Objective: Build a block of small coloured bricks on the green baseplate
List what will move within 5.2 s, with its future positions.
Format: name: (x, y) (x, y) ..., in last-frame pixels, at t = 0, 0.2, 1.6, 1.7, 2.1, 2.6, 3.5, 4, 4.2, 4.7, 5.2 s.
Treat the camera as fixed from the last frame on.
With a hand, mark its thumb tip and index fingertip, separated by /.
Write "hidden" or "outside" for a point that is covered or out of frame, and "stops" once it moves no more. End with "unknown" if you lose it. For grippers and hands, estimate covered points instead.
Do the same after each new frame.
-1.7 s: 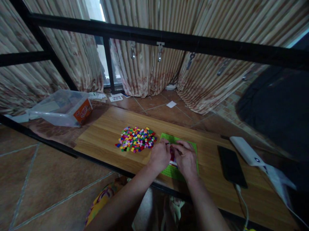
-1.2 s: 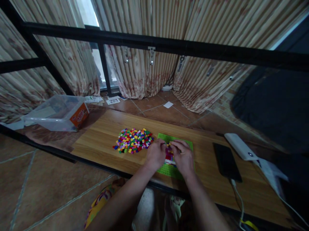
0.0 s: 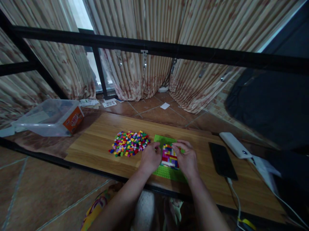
left hand: (159, 149)/(162, 145) (160, 151)/(163, 147) (163, 156)/(165, 152) (162, 156)/(165, 153) (158, 151)/(159, 145) (141, 136)/(144, 131) (139, 144)/(146, 140) (140, 144)/(147, 143) (142, 144)/(148, 143) (149, 146)/(153, 146) (145, 147)/(149, 145)
right hand: (174, 146)/(171, 145) (171, 147)/(169, 147) (166, 147)/(166, 145) (167, 147)/(167, 144) (172, 142)/(171, 143) (165, 144)/(166, 146) (168, 144)/(166, 146) stops

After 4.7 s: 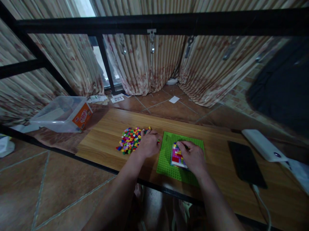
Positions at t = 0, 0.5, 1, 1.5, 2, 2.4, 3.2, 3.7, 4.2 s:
small dark brick: hidden hidden hidden (175, 140) (177, 145) (178, 149) hidden hidden hidden
left hand: (158, 144)/(161, 143) (153, 145)/(157, 143) (157, 140)/(160, 139) (178, 139)/(176, 140) (179, 147)/(181, 145) (184, 153)/(181, 146) (147, 138)/(149, 140) (159, 139)/(162, 138) (175, 145)/(178, 143)
right hand: (178, 143)/(176, 146) (179, 142)/(176, 145) (183, 140)/(180, 140) (178, 145)/(175, 138) (177, 149)/(176, 145) (180, 153)/(178, 149) (182, 148)/(181, 146) stops

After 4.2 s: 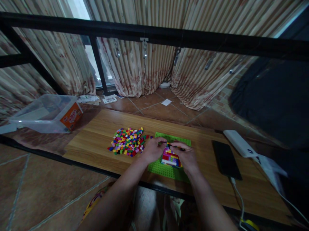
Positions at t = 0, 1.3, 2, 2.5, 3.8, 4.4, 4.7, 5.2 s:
small dark brick: hidden hidden hidden hidden (142, 139) (170, 139) (180, 146) (175, 144)
left hand: (166, 145)/(168, 142) (129, 120)/(131, 123) (96, 123)/(98, 122) (104, 123)/(105, 124) (141, 138)/(140, 141) (133, 140)/(137, 141) (132, 139)/(135, 138) (159, 142)/(162, 140)
right hand: (170, 147)/(171, 145) (175, 144)/(176, 140) (119, 157)/(119, 152) (122, 151)/(123, 149) (141, 140)/(140, 139) (170, 140)/(170, 135) (180, 146)/(180, 145) (176, 147)/(176, 144)

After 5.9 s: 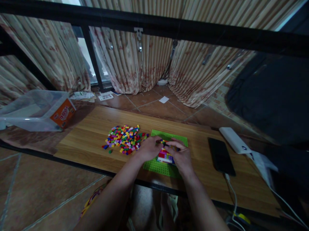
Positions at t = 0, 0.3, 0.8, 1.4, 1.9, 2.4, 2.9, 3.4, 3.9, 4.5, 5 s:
left hand: (162, 144)/(164, 142) (162, 145)/(164, 144) (164, 143)/(164, 146) (164, 143)/(163, 148) (161, 143)/(163, 143) stops
right hand: (166, 146)/(167, 144) (166, 146)/(167, 144) (165, 146)/(168, 143) (167, 143)/(169, 142) (172, 143)/(171, 140) (169, 145)/(168, 140) (169, 143)/(167, 140) (167, 144)/(167, 143) (172, 142)/(170, 140) (172, 139)/(171, 139) (176, 137)/(174, 137)

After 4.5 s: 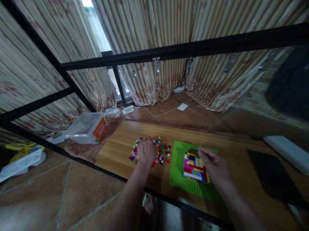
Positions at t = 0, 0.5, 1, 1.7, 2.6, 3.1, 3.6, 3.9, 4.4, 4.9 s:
small yellow brick: hidden hidden (190, 148) (197, 150) (183, 149) (184, 150) (186, 151) (192, 152) (196, 153) hidden
left hand: (154, 145)/(152, 145) (157, 143)/(156, 142) (192, 150)/(188, 146) (198, 152)/(196, 154) (182, 150)/(184, 153) (183, 151)/(185, 155) (184, 153)/(186, 156) (190, 155)/(192, 155) (193, 156)/(195, 157) (182, 152)/(184, 153)
right hand: (199, 152)/(197, 150) (203, 150)/(201, 149) (197, 153)/(194, 150) (200, 153)/(196, 154) (197, 157)/(196, 157) (195, 157)/(196, 155) (198, 155)/(197, 152) (197, 154)/(192, 152) (199, 155)/(194, 154) (199, 160)/(197, 161)

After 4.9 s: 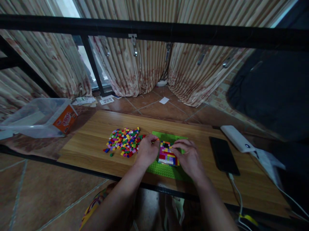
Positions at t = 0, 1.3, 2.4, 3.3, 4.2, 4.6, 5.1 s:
small green brick: hidden hidden hidden hidden hidden (160, 140) (167, 138)
left hand: (158, 141)/(160, 143) (160, 146)/(163, 146) (159, 146)/(161, 147) (137, 142)/(143, 140) (133, 145)/(139, 145) (159, 143)/(161, 140) (165, 141)/(167, 138)
right hand: (172, 148)/(171, 149) (167, 148)/(168, 143) (164, 144)/(165, 143) (172, 142)/(172, 140) (175, 140)/(174, 138) (173, 142)/(170, 140) (176, 144)/(173, 144)

